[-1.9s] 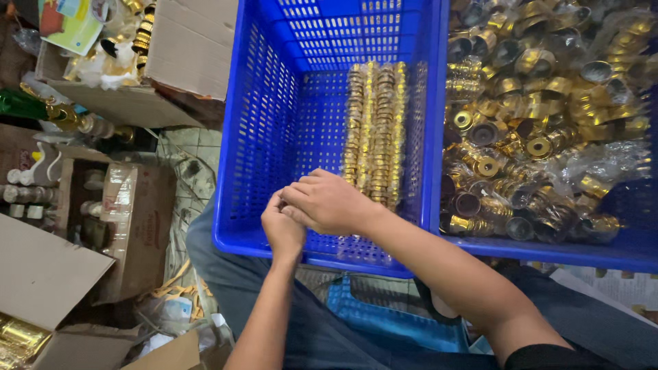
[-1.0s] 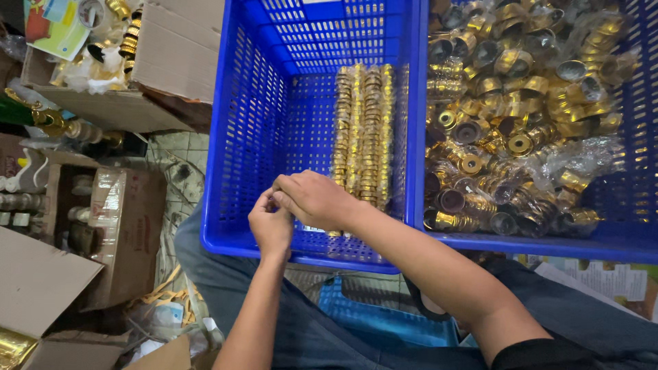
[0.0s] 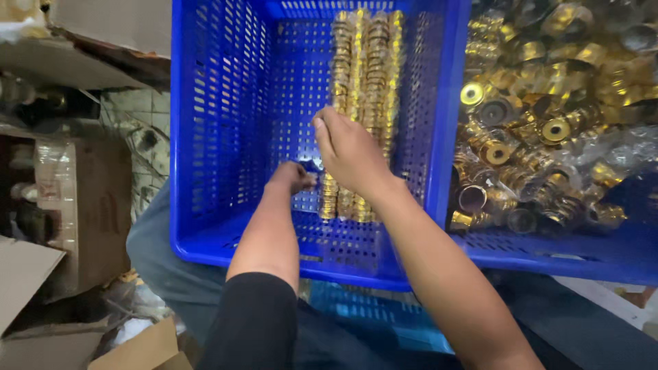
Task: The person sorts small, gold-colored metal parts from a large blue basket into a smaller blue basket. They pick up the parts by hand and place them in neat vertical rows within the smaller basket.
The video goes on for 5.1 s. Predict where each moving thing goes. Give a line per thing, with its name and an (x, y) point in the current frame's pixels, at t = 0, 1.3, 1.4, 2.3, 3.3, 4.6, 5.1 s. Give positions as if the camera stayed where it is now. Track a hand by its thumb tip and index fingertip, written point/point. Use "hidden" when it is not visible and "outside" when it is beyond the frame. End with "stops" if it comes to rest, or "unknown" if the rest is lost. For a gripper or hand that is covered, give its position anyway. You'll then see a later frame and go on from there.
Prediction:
gold cap in plastic wrap: (307, 180) (315, 203) (315, 202) hidden (322, 203) stops
gold cap in plastic wrap: hidden hidden hidden outside (491, 103) (494, 101) (324, 111)
left hand: (315, 184)/(308, 181) (304, 202)/(313, 194) (303, 203)/(313, 195) (320, 229)/(322, 207) (512, 135)/(495, 76) (502, 121)/(503, 63) (332, 119)/(317, 115)
right hand: (317, 124)/(315, 127) (307, 141)/(310, 146) (309, 140)/(313, 146) (584, 32)/(577, 10) (500, 124)/(505, 120) (504, 106)/(495, 101) (504, 94)/(508, 82)

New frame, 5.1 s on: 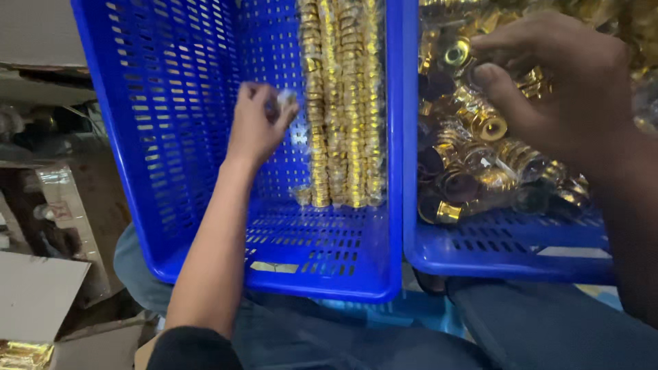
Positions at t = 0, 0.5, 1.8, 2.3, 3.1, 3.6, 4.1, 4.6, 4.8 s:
gold cap in plastic wrap: (283, 103) (301, 182) stops
gold cap in plastic wrap: hidden hidden outside (498, 54) (486, 123) (474, 105) (471, 100) (479, 109) (476, 111)
gold cap in plastic wrap: hidden hidden hidden hidden (550, 4) (490, 72) (491, 81) (497, 90) (493, 92)
left hand: (296, 108)/(279, 106) (306, 187)/(298, 177) (308, 185)/(294, 163) (485, 130)/(449, 28) (508, 132)/(513, 76) (504, 120)/(486, 44) (498, 118)/(482, 48) (498, 124)/(500, 50) (492, 124)/(496, 54)
right hand: (475, 66)/(478, 49) (478, 72)/(472, 56) (609, 0)/(601, 7) (541, 50)/(495, 58) (530, 29)/outside (503, 70)/(478, 80) (498, 110)/(471, 75) (504, 125)/(489, 75) (499, 124)/(487, 77)

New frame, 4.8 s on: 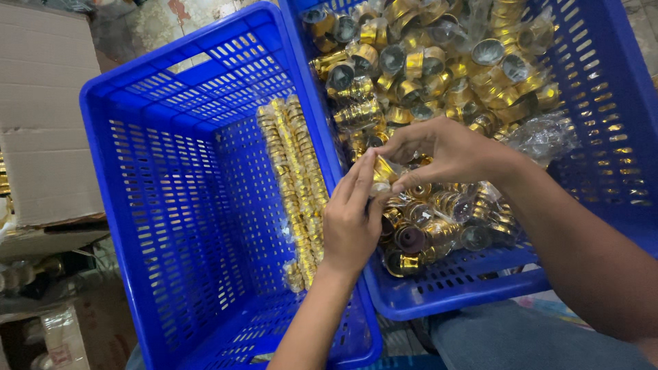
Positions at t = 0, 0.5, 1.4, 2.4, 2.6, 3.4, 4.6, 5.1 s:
gold cap in plastic wrap: (378, 184) (380, 177) (384, 194) (276, 246) (281, 258) (294, 263) stops
gold cap in plastic wrap: (383, 171) (383, 166) (389, 184) (274, 240) (280, 253) (292, 257) stops
gold cap in plastic wrap: hidden hidden hidden hidden hidden hidden (454, 97) (394, 137)
left hand: (393, 190)/(373, 150) (389, 191)/(372, 152) (398, 196)/(378, 154) (286, 248)/(275, 246) (291, 257)/(283, 255) (287, 272)/(294, 256) (266, 191)/(259, 174) (430, 140)/(400, 100)
right hand: (394, 190)/(380, 162) (389, 200)/(374, 171) (395, 198)/(369, 174) (384, 181)/(370, 154) (384, 181)/(368, 156) (384, 176)/(373, 156) (437, 102)/(447, 91) (394, 106)/(395, 125)

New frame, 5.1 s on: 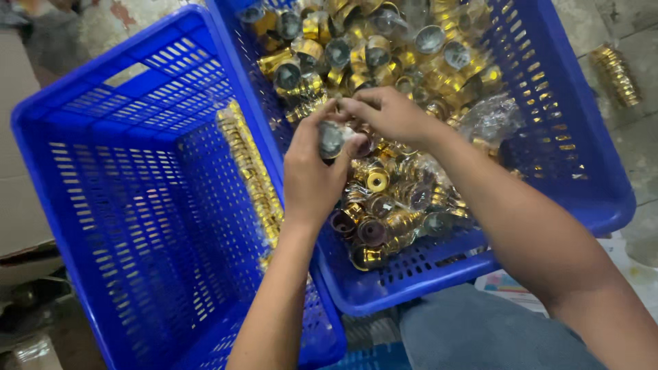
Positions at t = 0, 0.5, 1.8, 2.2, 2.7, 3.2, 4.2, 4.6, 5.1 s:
gold cap in plastic wrap: (332, 139) (319, 135) (319, 135) (321, 138) (316, 159) (229, 237) (267, 259) stops
gold cap in plastic wrap: hidden (350, 67) (321, 125) (321, 127) (314, 150) (228, 232) (266, 253) stops
left hand: (367, 138)/(333, 101) (354, 134)/(315, 107) (338, 143)/(317, 103) (342, 141)/(320, 102) (346, 155)/(315, 140) (236, 236)/(229, 233) (271, 253)/(267, 250) (274, 269)/(267, 251) (268, 257)/(267, 257)
right hand: (336, 105)/(342, 123) (359, 77)/(355, 82) (331, 142)/(320, 140) (333, 142)/(321, 140) (329, 149)/(319, 133) (359, 119)/(360, 109) (348, 131)/(336, 124) (349, 125)/(338, 120) (352, 123)/(341, 118)

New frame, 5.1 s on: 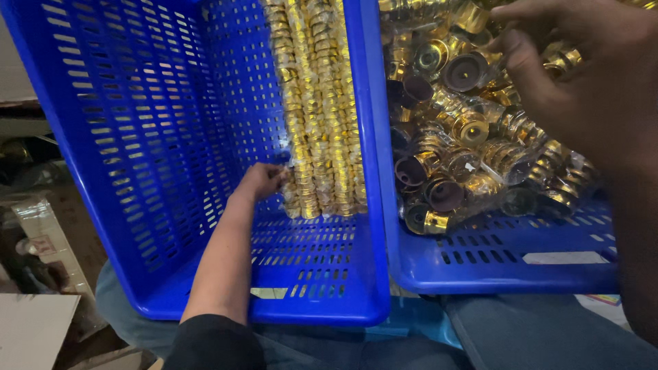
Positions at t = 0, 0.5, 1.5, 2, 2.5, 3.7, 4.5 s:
gold cap in plastic wrap: (286, 179) (284, 174) hidden hidden hidden hidden (303, 195)
gold cap in plastic wrap: (286, 173) (283, 169) hidden hidden hidden hidden (301, 188)
gold cap in plastic wrap: hidden hidden outside outside outside outside (255, 30)
gold cap in plastic wrap: hidden hidden outside outside outside outside (265, 15)
left hand: (288, 176)/(286, 176) (291, 166)/(285, 176) outside outside (534, 10)/outside (499, 9)/outside (281, 31)/(248, 13)
right hand: (508, 28)/(498, 14) outside (490, 22)/outside outside outside outside outside

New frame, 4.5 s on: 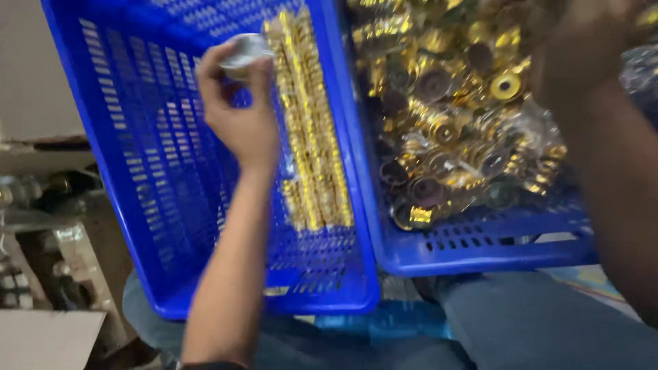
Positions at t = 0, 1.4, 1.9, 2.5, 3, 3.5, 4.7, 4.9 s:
gold cap in plastic wrap: (244, 62) (288, 188) (288, 184) stops
gold cap in plastic wrap: (246, 49) (286, 181) (287, 178) (286, 172) stops
gold cap in plastic wrap: outside outside outside outside (438, 29) (428, 14) (415, 22) (420, 28)
gold cap in plastic wrap: hidden hidden hidden hidden outside outside (425, 6) (430, 16)
left hand: (264, 61)/(239, 50) (294, 193)/(289, 178) (290, 189)/(285, 176) (256, 102)/(248, 83) (448, 64)/outside (434, 48)/outside (417, 58)/outside (420, 59)/outside
right hand: (504, 11)/outside (496, 7)/(473, 13) outside outside (444, 40)/(436, 34) (505, 31)/(510, 18) (436, 36)/(416, 27) (436, 35)/(419, 28)

